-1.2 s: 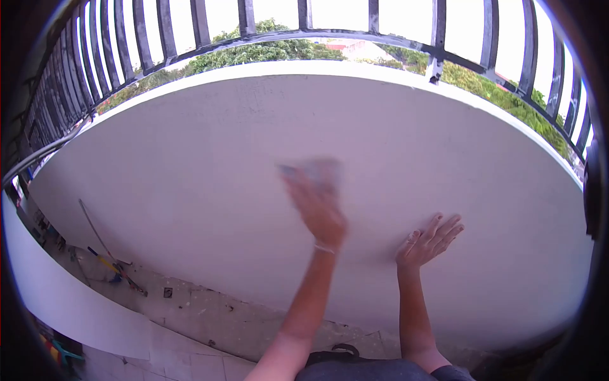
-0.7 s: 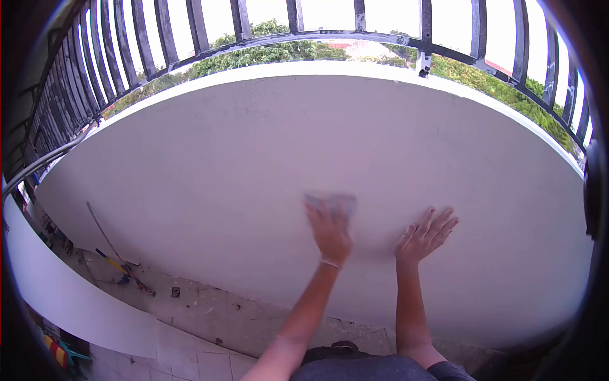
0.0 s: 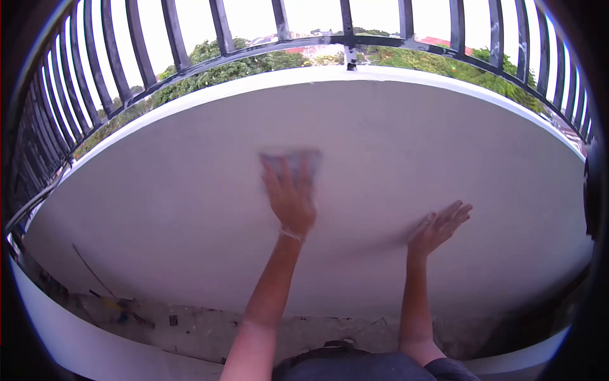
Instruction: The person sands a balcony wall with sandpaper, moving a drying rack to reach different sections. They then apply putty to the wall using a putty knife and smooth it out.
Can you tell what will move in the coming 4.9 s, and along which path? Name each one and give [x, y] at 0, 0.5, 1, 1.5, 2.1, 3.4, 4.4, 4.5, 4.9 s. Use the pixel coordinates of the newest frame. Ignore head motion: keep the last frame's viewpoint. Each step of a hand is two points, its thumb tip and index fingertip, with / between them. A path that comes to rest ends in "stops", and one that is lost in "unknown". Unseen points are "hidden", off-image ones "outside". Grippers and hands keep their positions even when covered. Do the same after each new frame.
folded piece of sandpaper: [291, 168] [304, 194] [272, 199] [289, 220] [287, 222] [223, 287] [250, 303] [243, 300] [233, 300]
left hand: [317, 188]/[312, 162] [317, 209]/[327, 188] [295, 214]/[297, 194] [305, 230]/[302, 211] [296, 239]/[309, 228] [208, 279]/[208, 276] [236, 298]/[241, 294] [229, 298]/[234, 293] [219, 303]/[223, 297]
right hand: [435, 212]/[461, 201] [463, 234]/[483, 231] [457, 230]/[478, 226] [447, 228]/[471, 222] [461, 239]/[480, 224] [451, 171]/[483, 164] [317, 196]/[277, 175] [286, 188]/[245, 161] [179, 194]/[151, 171]

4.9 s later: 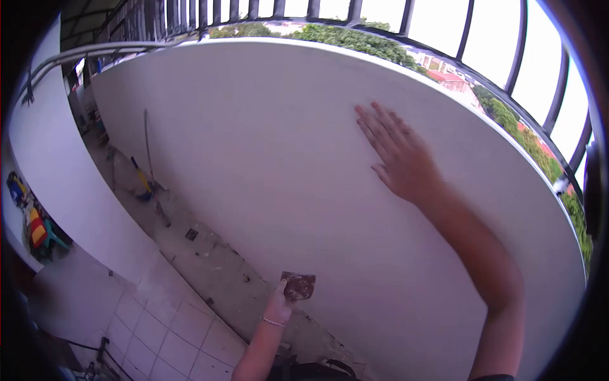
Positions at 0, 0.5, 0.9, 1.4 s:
folded piece of sandpaper: [299, 286] [252, 305] [244, 298] [367, 217]
left hand: [282, 280]/[289, 276] [236, 301]/[242, 299] [244, 293]/[243, 286] [375, 235]/[372, 214]
right hand: [368, 169]/[359, 120] [298, 210]/[285, 189] [356, 222]/[346, 192] [404, 196]/[394, 150]

